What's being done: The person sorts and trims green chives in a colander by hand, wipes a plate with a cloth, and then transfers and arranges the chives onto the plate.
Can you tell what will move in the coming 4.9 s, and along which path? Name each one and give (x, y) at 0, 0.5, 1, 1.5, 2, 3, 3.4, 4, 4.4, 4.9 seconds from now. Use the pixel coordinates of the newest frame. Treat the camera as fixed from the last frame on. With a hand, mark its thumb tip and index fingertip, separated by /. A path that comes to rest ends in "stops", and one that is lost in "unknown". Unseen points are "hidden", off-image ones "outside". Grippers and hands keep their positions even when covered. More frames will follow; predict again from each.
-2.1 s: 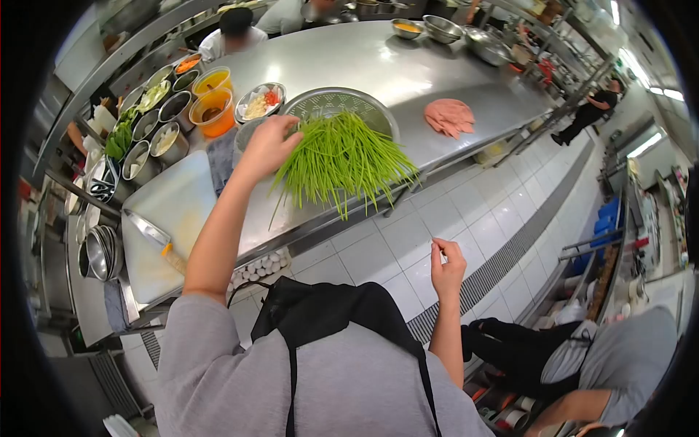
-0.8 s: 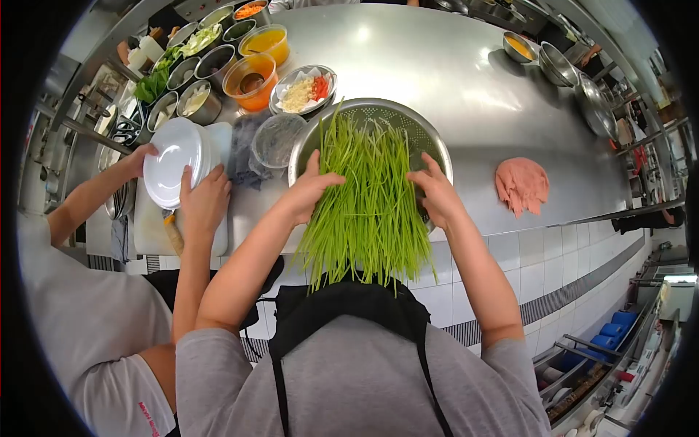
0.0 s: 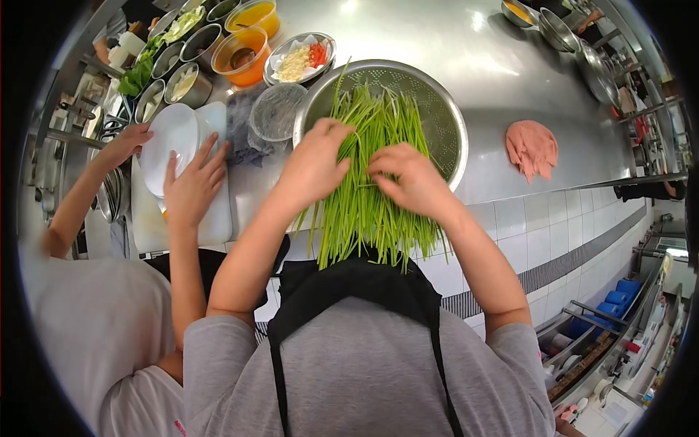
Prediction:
left hand: (346, 162)/(352, 126) (353, 193)/(349, 177) (351, 199)/(345, 178) (348, 200)/(344, 177) (348, 199)/(345, 176) (341, 166)/(336, 163) (342, 156)/(338, 154) (341, 138)/(326, 104) (354, 143)/(351, 137) (344, 132)/(341, 130)
right hand: (379, 177)/(374, 172) (390, 193)/(387, 187) (381, 186)/(372, 182) (369, 182)/(364, 179) (376, 170)/(373, 166) (381, 175)/(382, 170) (360, 159)/(359, 153) (359, 154)/(360, 148) (365, 146)/(366, 139) (370, 150)/(367, 142)

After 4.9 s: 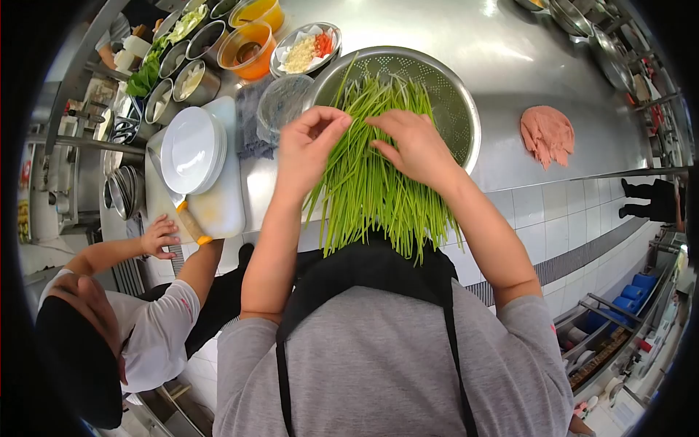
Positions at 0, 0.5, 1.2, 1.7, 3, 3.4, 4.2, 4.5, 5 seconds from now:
left hand: (348, 121)/(346, 119) (294, 161)/(290, 172) (298, 153)/(294, 180) (339, 130)/(354, 156) (258, 150)/(262, 174) (263, 150)/(263, 177) (303, 156)/(307, 168) (350, 125)/(341, 144) (358, 123)/(352, 138)
right hand: (377, 138)/(374, 129) (383, 202)/(374, 197) (375, 186)/(377, 179) (338, 157)/(339, 143) (421, 123)/(425, 108) (426, 151)/(423, 143) (396, 151)/(387, 143) (376, 142)/(373, 136) (378, 125)/(375, 118)

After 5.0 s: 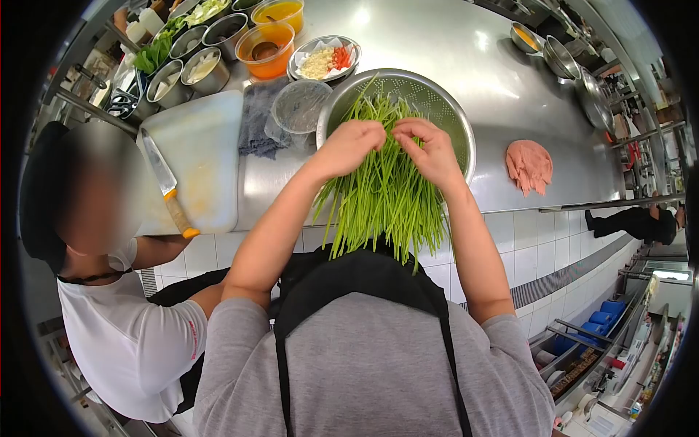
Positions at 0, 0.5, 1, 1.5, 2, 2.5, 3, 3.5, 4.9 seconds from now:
left hand: (381, 133)/(372, 146) (315, 158)/(309, 168) (353, 151)/(338, 179) (357, 162)/(358, 171) (373, 168)/(367, 164) (346, 136)/(332, 162) (372, 154)/(351, 165) (339, 131)/(337, 149) (390, 174)/(386, 168)
right hand: (397, 138)/(395, 131) (388, 204)/(384, 199) (381, 204)/(379, 201) (379, 179)/(378, 174) (384, 168)/(385, 165) (375, 180)/(369, 175) (371, 154)/(371, 150) (399, 186)/(392, 177) (398, 178)/(401, 172)

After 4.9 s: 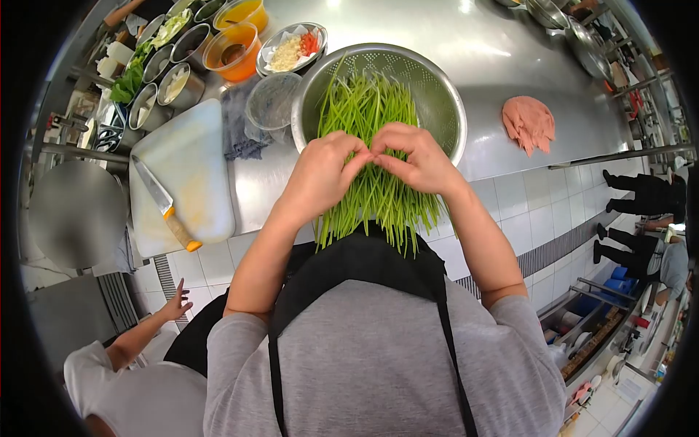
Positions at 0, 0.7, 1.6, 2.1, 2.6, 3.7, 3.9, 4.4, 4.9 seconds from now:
left hand: (367, 156)/(362, 150) (368, 120)/(369, 143) (422, 208)/(429, 198) (429, 205)/(431, 194) (428, 201)/(429, 193) (468, 173)/(453, 192) (467, 143)/(463, 172) (442, 128)/(435, 146) (461, 164)/(463, 174)
right hand: (377, 158)/(379, 152) (418, 237)/(436, 222) (427, 224)/(428, 218) (445, 202)/(444, 201) (448, 205)/(447, 188) (476, 212)/(477, 206) (456, 177)/(458, 160) (456, 206)/(453, 210) (445, 207)/(438, 216)

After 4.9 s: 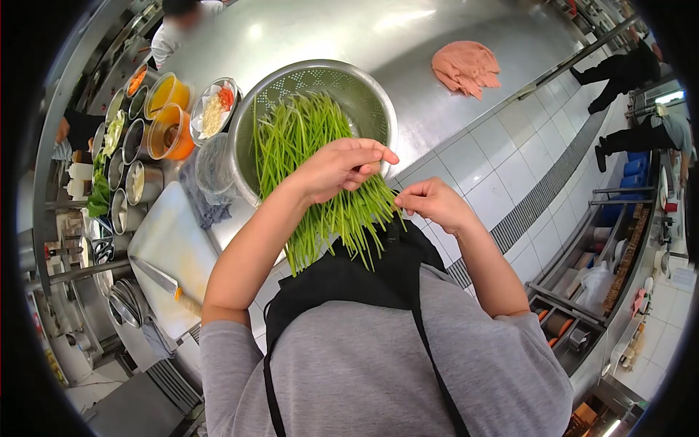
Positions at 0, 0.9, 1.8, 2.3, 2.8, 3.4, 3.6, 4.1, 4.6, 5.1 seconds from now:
bunch of green chives: (319, 177) (319, 177) (319, 177) (319, 177) (319, 177) (319, 177) (319, 177) (319, 177) (314, 167) (245, 108)
steel colander: (312, 140) (312, 140) (312, 140) (312, 140) (312, 140) (312, 140) (312, 140) (314, 134) (313, 129) (280, 73)
left hand: (382, 150)/(394, 157) (396, 176)/(393, 173) (332, 140)/(321, 179) (225, 256)/(252, 280) (314, 340)/(320, 343) (386, 320)/(396, 320) (379, 309)/(396, 308) (381, 293)/(404, 295) (378, 280)/(381, 285) (375, 259)/(373, 245)
right hand: (395, 195)/(395, 205) (413, 183)/(408, 173) (430, 142)/(427, 140) (312, 279)/(271, 272) (369, 117)/(353, 112) (363, 122)/(345, 140) (274, 108)/(254, 122) (291, 68)/(277, 61) (324, 66)/(315, 67) (332, 20)/(317, 24)

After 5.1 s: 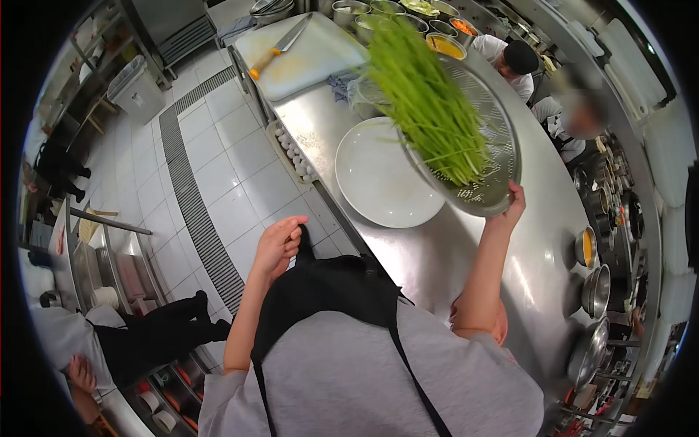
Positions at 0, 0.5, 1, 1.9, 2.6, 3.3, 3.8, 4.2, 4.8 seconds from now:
bunch of green chives: (428, 104) (435, 140) (485, 183) (471, 188) hidden hidden hidden hidden hidden
steel colander: (459, 137) (464, 168) (496, 206) (484, 212) hidden hidden hidden hidden hidden
large white plate: (392, 173) (391, 173) (396, 173) (308, 179) (152, 129) (137, 76) (132, 60) (135, 45) (119, 54)
left hand: (293, 213)/(305, 214) (340, 185)/(337, 210) (359, 177)/(350, 197) (277, 214)/(284, 217) (110, 195)/(110, 210) (83, 118)/(84, 125) (97, 53)/(98, 56) (104, 55)/(103, 50) (96, 75)/(97, 76)
right hand: (510, 178)/(505, 167) (507, 211)/(505, 200) (513, 250)/(515, 242) (351, 206)/(349, 198) (170, 139)/(177, 133) (147, 77)/(154, 76) (131, 62)/(139, 60) (135, 44)/(142, 40) (128, 47)/(126, 47)

